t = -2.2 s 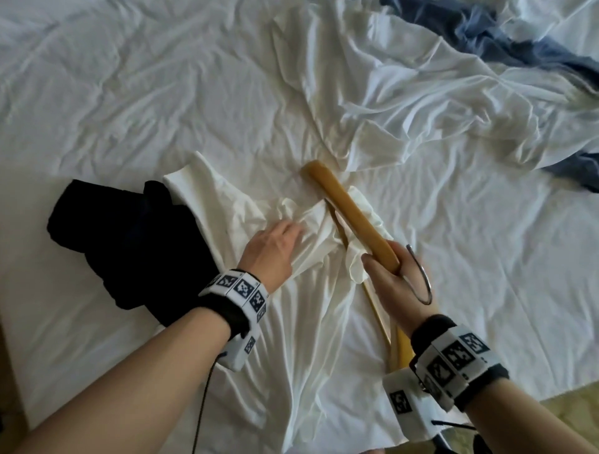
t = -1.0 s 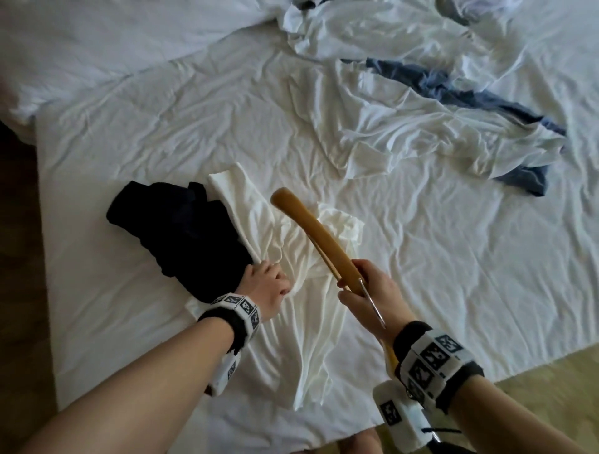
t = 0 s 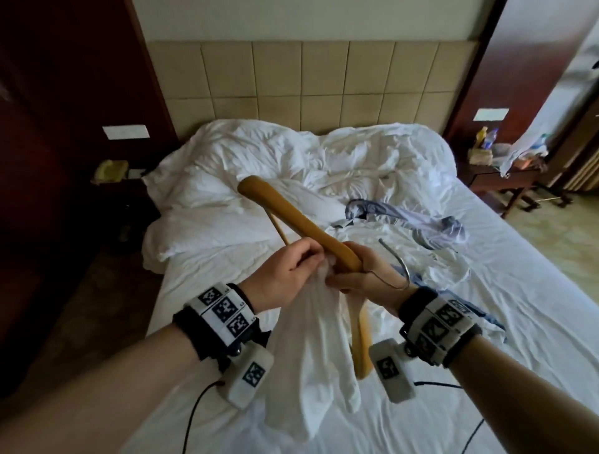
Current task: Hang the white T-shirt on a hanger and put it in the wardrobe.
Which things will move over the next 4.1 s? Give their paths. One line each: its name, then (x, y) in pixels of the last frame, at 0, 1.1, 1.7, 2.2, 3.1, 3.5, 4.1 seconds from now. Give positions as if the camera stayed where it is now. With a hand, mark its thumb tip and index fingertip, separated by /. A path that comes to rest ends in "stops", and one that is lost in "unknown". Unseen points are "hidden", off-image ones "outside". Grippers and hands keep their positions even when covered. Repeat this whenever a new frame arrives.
white T-shirt: (307, 351) (331, 341) (301, 324) (292, 326) (297, 354) (282, 339) (285, 345)
thick wooden hanger: (346, 257) (367, 250) (354, 279) (373, 231) (354, 259) (327, 293) (371, 284)
left hand: (322, 254)/(326, 259) (338, 260)/(323, 273) (301, 213)/(298, 204) (245, 307)/(239, 296) (305, 269)/(313, 266) (282, 251)/(290, 247) (210, 291)/(190, 289)
right hand: (328, 285)/(332, 265) (352, 271)/(350, 237) (341, 308)/(344, 287) (356, 258)/(357, 235) (342, 286)/(328, 250) (323, 321)/(316, 299) (366, 310)/(353, 282)

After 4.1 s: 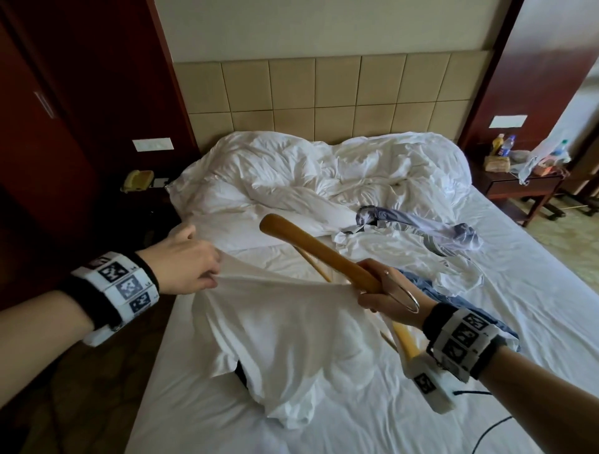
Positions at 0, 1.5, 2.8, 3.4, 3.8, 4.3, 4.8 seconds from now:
white T-shirt: (285, 332) (299, 343) (314, 357) (280, 343) (236, 365) (291, 384) (295, 348)
thick wooden hanger: (365, 279) (360, 298) (328, 248) (218, 197) (166, 200) (251, 216) (283, 187)
left hand: (221, 282)/(204, 281) (244, 275)/(228, 278) (307, 271)/(293, 266) (216, 228)/(179, 237) (161, 230)/(124, 249) (255, 246)/(223, 244) (152, 347)/(142, 310)
right hand: (359, 302)/(350, 277) (352, 317)/(330, 269) (337, 262)/(310, 249) (382, 293)/(378, 269) (384, 315)/(391, 307) (260, 244)/(260, 206) (290, 219)/(285, 196)

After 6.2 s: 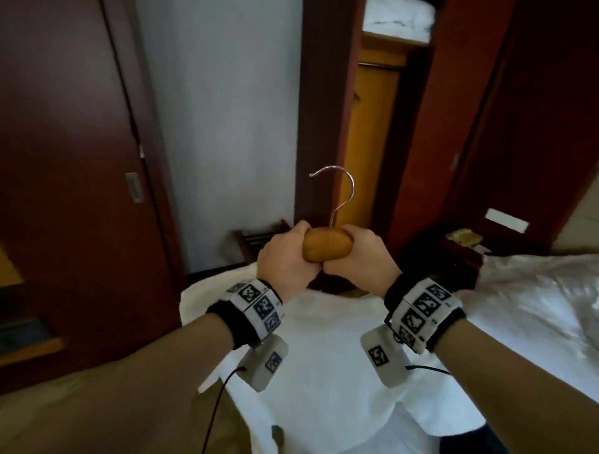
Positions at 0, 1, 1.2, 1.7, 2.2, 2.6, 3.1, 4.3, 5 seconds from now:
white T-shirt: (323, 365) outside outside outside outside outside outside outside outside
thick wooden hanger: (328, 243) outside outside outside outside outside outside stops
left hand: (325, 258)/(317, 236) outside outside outside outside outside outside outside outside
right hand: (322, 269)/(326, 247) outside outside outside outside outside outside outside outside

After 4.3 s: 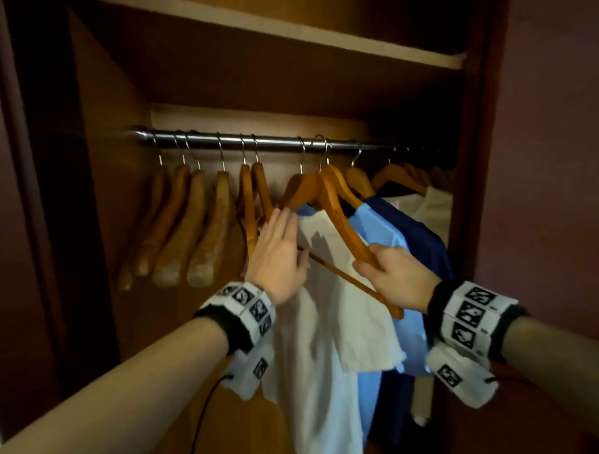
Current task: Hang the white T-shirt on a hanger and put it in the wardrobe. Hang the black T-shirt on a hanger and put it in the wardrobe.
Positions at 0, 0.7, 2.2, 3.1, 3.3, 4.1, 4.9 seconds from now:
slim wooden hanger: (323, 190) outside hidden hidden hidden hidden hidden
left hand: (309, 246)/(294, 206) outside unknown
right hand: (354, 260)/(371, 273) outside unknown

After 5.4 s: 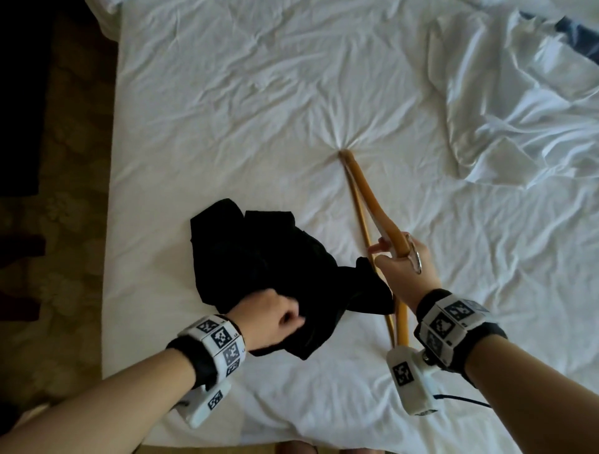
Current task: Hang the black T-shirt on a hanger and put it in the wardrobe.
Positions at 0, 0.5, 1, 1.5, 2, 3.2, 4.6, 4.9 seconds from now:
slim wooden hanger: (397, 241) (377, 246) (345, 217) hidden hidden hidden hidden hidden
left hand: (305, 317)/(288, 324) (270, 253)/(268, 232) (292, 197)/(292, 186) unknown
right hand: (382, 254)/(373, 245) (363, 254)/(367, 244) (301, 239)/(310, 215) unknown

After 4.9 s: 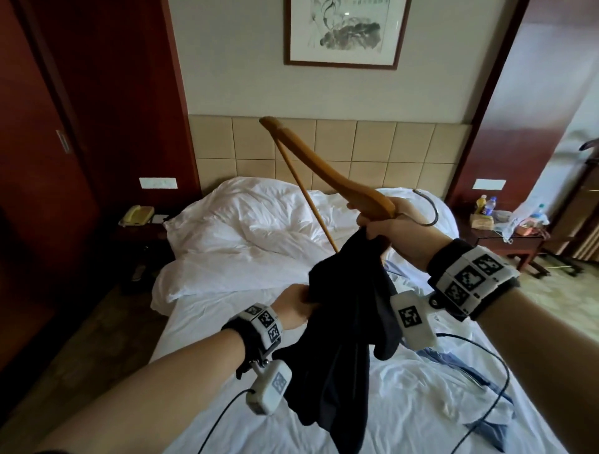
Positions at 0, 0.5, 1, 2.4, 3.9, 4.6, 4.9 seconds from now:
black T-shirt: (342, 332) (299, 331) (277, 339) (245, 354) (258, 330) (245, 343) (238, 341)
slim wooden hanger: (374, 204) (361, 227) (320, 220) (320, 269) (300, 256) (303, 252) (297, 224)
left hand: (329, 304)/(307, 310) (308, 259)/(302, 268) (286, 268)/(282, 264) (232, 273)/(225, 285) (265, 283)/(265, 284) (279, 268)/(277, 257) (270, 243)/(261, 231)
right hand: (370, 234)/(352, 214) (333, 243)/(341, 232) (306, 230)/(306, 228) (308, 285)/(319, 283) (279, 264)/(276, 267) (300, 256)/(311, 244) (277, 327)/(282, 313)

